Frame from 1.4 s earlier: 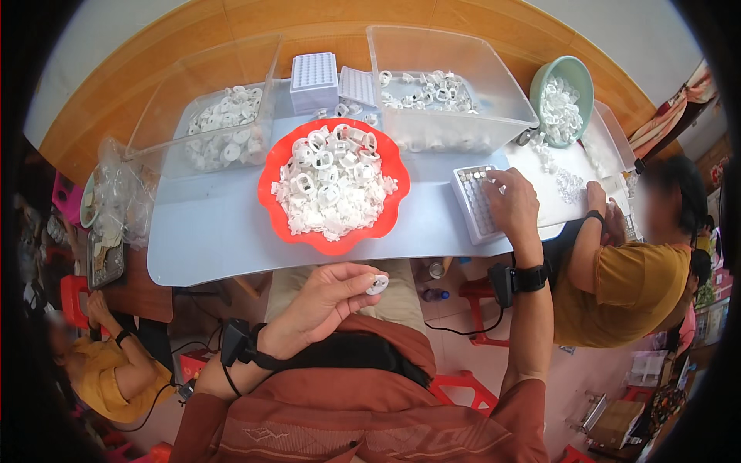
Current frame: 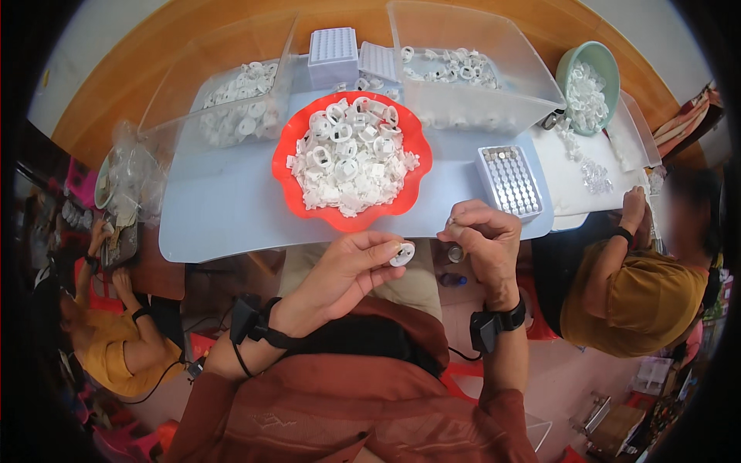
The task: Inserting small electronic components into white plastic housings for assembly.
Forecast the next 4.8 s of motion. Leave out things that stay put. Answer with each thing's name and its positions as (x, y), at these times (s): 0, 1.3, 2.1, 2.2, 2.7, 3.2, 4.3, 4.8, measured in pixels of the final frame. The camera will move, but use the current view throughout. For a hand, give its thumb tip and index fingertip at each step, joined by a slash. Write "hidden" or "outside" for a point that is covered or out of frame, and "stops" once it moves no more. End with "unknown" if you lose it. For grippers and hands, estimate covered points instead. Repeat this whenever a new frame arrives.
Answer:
round white plastic housing: (402, 255) (405, 257) (412, 266) (411, 264) (410, 271) (413, 274) (410, 263) (409, 261)
silver button cell battery: (452, 221) (408, 259) hidden hidden hidden hidden hidden hidden
left hand: (388, 242)/(404, 243) (397, 254)/(403, 250) (401, 255)/(411, 257) (400, 255)/(410, 256) (399, 263)/(407, 262) (403, 268)/(410, 264) (398, 253)/(407, 254) (398, 255)/(406, 252)
right hand: (453, 233)/(452, 221) (411, 267)/(415, 256) (443, 253)/(447, 244) (475, 223)/(479, 215) (517, 162)/(517, 158) (519, 158)/(519, 158) (426, 270)/(425, 259) (419, 272)/(421, 263)

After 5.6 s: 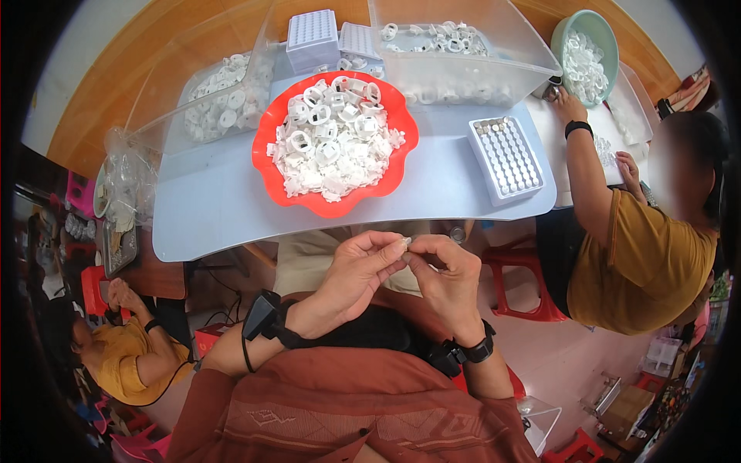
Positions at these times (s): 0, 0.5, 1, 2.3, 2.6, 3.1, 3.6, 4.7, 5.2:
round white plastic housing: (406, 243) (407, 243) (410, 246) (416, 249) (415, 251) (411, 256) (399, 260) (380, 258) (371, 258)
left hand: (395, 244)/(402, 239) (397, 246)/(404, 241) (400, 250)/(407, 243) (402, 248)/(415, 244) (400, 250)/(414, 246) (396, 252)/(409, 247) (386, 254)/(399, 248) (371, 261)/(383, 256) (362, 260)/(374, 253)
right hand: (410, 256)/(413, 246) (410, 254)/(415, 248) (412, 257)/(418, 245) (414, 258)/(416, 243) (414, 260)/(414, 244) (413, 262)/(415, 246) (422, 192)/(426, 176) (362, 167)/(370, 163) (366, 173)/(367, 164)

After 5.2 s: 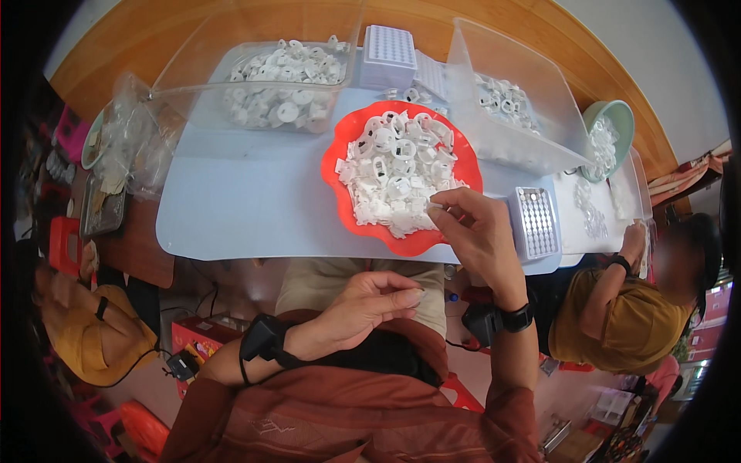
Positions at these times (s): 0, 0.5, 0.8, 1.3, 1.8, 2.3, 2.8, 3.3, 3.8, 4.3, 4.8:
round white plastic housing: (418, 294) (418, 299) (422, 298) (426, 296) (429, 294) (435, 292) (435, 292) (434, 293) (438, 299) (443, 305) (330, 103)
small white plastic cover: (433, 206) (458, 223) (466, 238) (478, 244) (472, 263) (454, 284) (438, 293) (437, 294) (441, 295) hidden hidden
right hand: (435, 217)/(435, 207) (459, 229)/(457, 215) (471, 240)/(465, 231) (479, 247)/(472, 240) (471, 266)/(468, 262) (457, 290)/(454, 280) (443, 299)/(442, 290) (442, 299)/(445, 290) (439, 297)/(442, 290) (446, 306)/(446, 298) (445, 306)/(443, 294)

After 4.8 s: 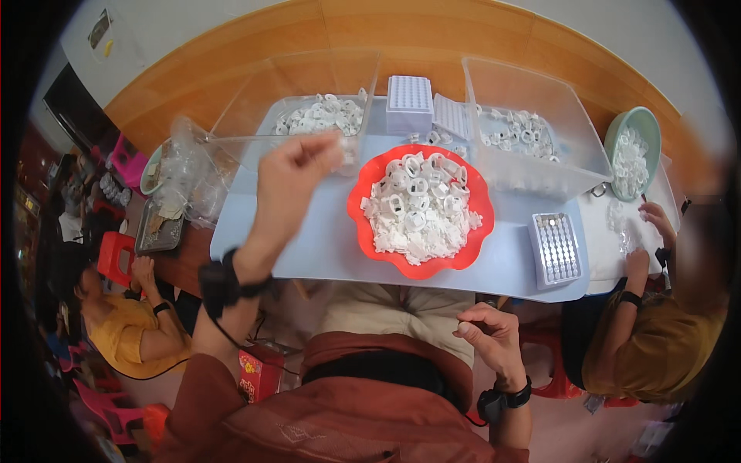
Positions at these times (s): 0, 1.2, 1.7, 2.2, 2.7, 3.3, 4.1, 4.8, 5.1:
round white plastic housing: (346, 150) hidden hidden hidden (315, 77) (407, 245) (425, 275) (430, 289) (435, 292)
left hand: (336, 161)/(335, 145) (312, 87)/(309, 75) (326, 120)/(329, 110) (327, 114)/(326, 112) (314, 76)/(318, 71) (391, 240)/(400, 225) (408, 266)/(419, 269) (413, 277)/(430, 274) (418, 283)/(440, 287)
right hand: (460, 330)/(459, 319) (481, 305)/(480, 296) (495, 318)/(494, 313) (496, 310)/(497, 306) (502, 305)/(503, 300) (415, 275)/(424, 241) (437, 283)/(436, 266) (440, 299)/(436, 275) (443, 298)/(443, 282)

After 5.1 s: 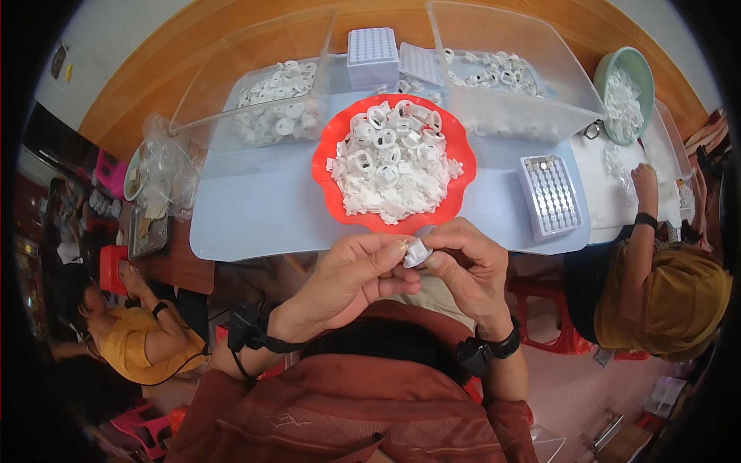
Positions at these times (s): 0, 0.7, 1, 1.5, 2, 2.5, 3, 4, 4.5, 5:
round white plastic housing: (416, 253) (424, 261) (428, 271) (431, 271) (436, 277) (436, 273) (444, 269) (450, 268) stops
left hand: (393, 245)/(421, 248) (410, 255)/(428, 247) (415, 261)/(432, 258) (418, 267)/(434, 262) (424, 280)/(437, 272) (423, 276)/(435, 270) (431, 273)/(440, 262) (434, 274)/(446, 259) stops
right hand: (425, 261)/(423, 242) (428, 272)/(434, 247) (427, 286)/(437, 258) (430, 282)/(445, 260) (436, 286)/(451, 270) (438, 286)/(453, 276) (437, 289)/(441, 285) (441, 287)/(447, 286) (441, 281)/(461, 260) (442, 284)/(465, 261)

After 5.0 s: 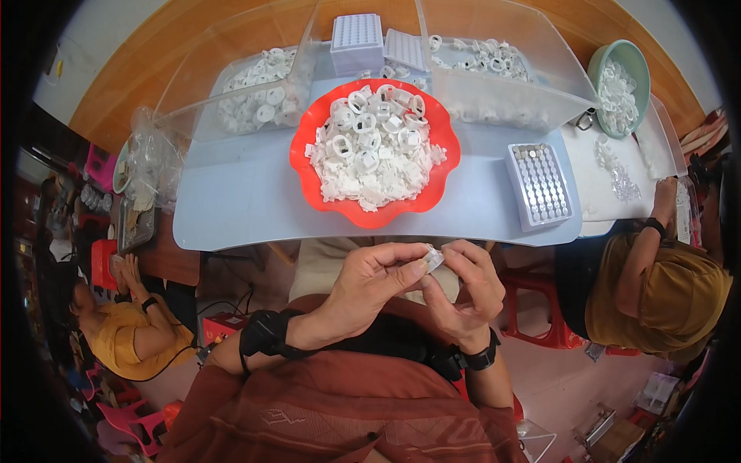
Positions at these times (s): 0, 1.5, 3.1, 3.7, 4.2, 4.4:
left hand: (416, 266)/(431, 251) (421, 269)/(424, 253) (266, 125)/(262, 112) (305, 187)/(301, 172) (321, 194)/(313, 175) (323, 195)/(316, 175)
right hand: (424, 274)/(447, 251) (422, 279)/(441, 253) (433, 268)/(435, 256) (439, 255)/(439, 241) (456, 247)/(458, 232) (450, 236)/(451, 219)

